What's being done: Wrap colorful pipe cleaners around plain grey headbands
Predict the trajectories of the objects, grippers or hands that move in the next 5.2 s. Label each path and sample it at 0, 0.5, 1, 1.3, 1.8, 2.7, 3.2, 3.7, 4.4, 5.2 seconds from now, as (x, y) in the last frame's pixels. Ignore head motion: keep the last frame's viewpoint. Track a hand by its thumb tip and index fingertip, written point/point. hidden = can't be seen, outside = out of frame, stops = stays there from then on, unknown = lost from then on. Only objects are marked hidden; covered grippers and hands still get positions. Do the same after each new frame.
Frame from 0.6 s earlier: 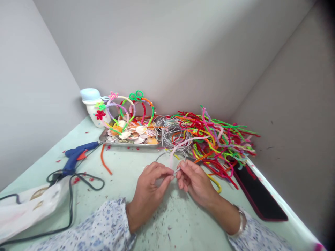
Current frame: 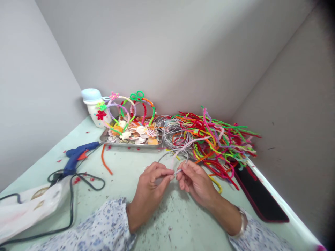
plain grey headband: (175, 150) (175, 150) (176, 150) (175, 149) (175, 149) (171, 144) (169, 140) stops
pale pink pipe cleaner: (183, 148) (184, 148) (184, 148) (184, 146) (184, 144) (178, 145) (185, 153) (189, 165) (224, 167) (200, 164)
left hand: (171, 176)/(174, 173) (171, 175)/(174, 171) (171, 175)/(174, 175) (171, 176)/(174, 177) (170, 177)/(172, 179) (167, 173)/(168, 176) (164, 167)/(163, 169) stops
right hand: (183, 163)/(180, 169) (183, 163)/(180, 169) (182, 164)/(179, 171) (182, 164)/(174, 160) (179, 169)/(170, 167) (177, 172)/(171, 177) (178, 180)/(176, 172) (179, 197)/(175, 191) (191, 180)/(193, 166) (168, 189)/(162, 175)

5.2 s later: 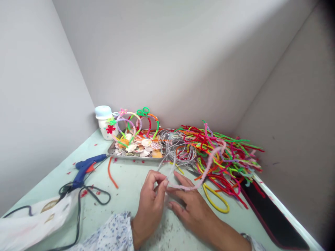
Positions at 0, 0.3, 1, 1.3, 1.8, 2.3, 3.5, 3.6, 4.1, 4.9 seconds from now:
plain grey headband: (172, 153) (174, 155) (172, 157) (173, 158) (172, 159) (171, 159) (169, 159) stops
pale pink pipe cleaner: (203, 179) (203, 186) (210, 187) (209, 182) (195, 175) (194, 174) (193, 172) (191, 171) (177, 168) (181, 169)
left hand: (165, 181)/(167, 182) (169, 184)/(171, 187) (172, 186)/(173, 191) (172, 185)/(173, 192) (173, 187)/(175, 191) (172, 187)/(175, 193) (172, 186)/(176, 192) (172, 187)/(177, 192) (173, 189)/(177, 194) (175, 192)/(179, 197)
right hand: (172, 205)/(166, 189) (176, 193)/(172, 185) (181, 188)/(180, 195) (180, 188)/(180, 195) (179, 188)/(178, 193) (179, 189)/(178, 195) (182, 189)/(178, 190) stops

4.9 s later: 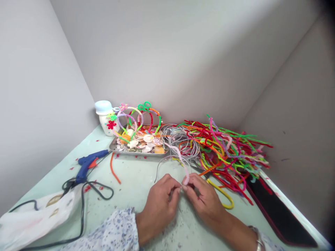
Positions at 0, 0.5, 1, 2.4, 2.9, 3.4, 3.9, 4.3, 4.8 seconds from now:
plain grey headband: (173, 157) (173, 157) (172, 157) (172, 163) (173, 164) (173, 162) (172, 157) (171, 153) (172, 157)
pale pink pipe cleaner: (185, 165) (182, 166) (177, 164) (179, 169) (179, 165) (179, 164) (180, 162) (180, 160) (177, 166)

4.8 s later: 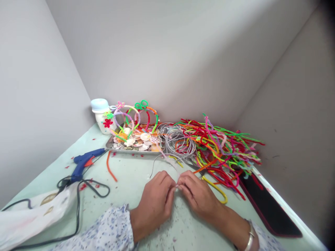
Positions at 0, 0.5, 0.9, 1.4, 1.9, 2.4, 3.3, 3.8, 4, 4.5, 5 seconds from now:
plain grey headband: (169, 155) (168, 152) (169, 151) (170, 154) (174, 157) (176, 148) (178, 149) (184, 159) (184, 159) (182, 158) (183, 156)
pale pink pipe cleaner: (173, 163) (178, 161) (174, 162) (174, 163) (176, 165) (173, 164) (188, 193) (196, 198) (196, 199) (197, 204) (189, 207)
left hand: (173, 188)/(176, 192) (172, 185)/(176, 189) (172, 188)/(176, 192) (175, 187)/(177, 186) (173, 185)/(180, 182) (176, 187)/(180, 190) (168, 177)/(171, 180) (177, 187)/(180, 189) (176, 185)/(179, 191) (177, 187)/(179, 195) (170, 178)/(172, 182)
right hand: (181, 185)/(178, 187) (183, 183)/(178, 182) (182, 186)/(179, 188) (182, 184)/(177, 184) (188, 174)/(184, 176) (187, 176)/(186, 183) (194, 176)/(185, 179) (189, 174)/(189, 183) (188, 175)/(189, 184) (187, 176)/(188, 185) (179, 193)/(176, 196)

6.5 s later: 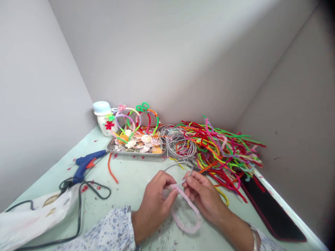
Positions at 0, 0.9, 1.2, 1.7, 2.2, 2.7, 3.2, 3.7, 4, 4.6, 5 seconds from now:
pale pink pipe cleaner: (198, 226) (145, 213) (141, 208) (146, 161) (145, 166) (153, 159) (158, 152) (166, 146) (171, 151) (175, 154) (178, 157)
left hand: (175, 189)/(176, 189) (176, 187)/(173, 193) (177, 187)/(173, 192) (176, 184)/(173, 191) (177, 184)/(173, 191) (175, 185)/(175, 187) (176, 184)/(177, 182) (176, 185)/(179, 180) (175, 185)/(178, 181) (176, 184)/(177, 182) (174, 183)/(176, 185)

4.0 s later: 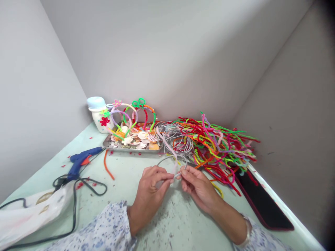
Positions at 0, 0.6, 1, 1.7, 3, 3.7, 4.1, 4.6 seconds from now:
pale pink pipe cleaner: (167, 146) (171, 149) (175, 152) (179, 158) (180, 178) (192, 204) (191, 205) (191, 210)
left hand: (172, 180)/(174, 176) (172, 179)/(174, 178) (171, 178)/(173, 180) (171, 179)/(173, 181) (164, 170)/(167, 175) (172, 179)/(174, 185) (172, 178)/(174, 186) (172, 184)/(174, 185)
right hand: (183, 169)/(181, 177) (182, 169)/(181, 177) (181, 170)/(179, 178) (183, 167)/(182, 178) (183, 179)/(175, 180) (182, 169)/(180, 175) stops

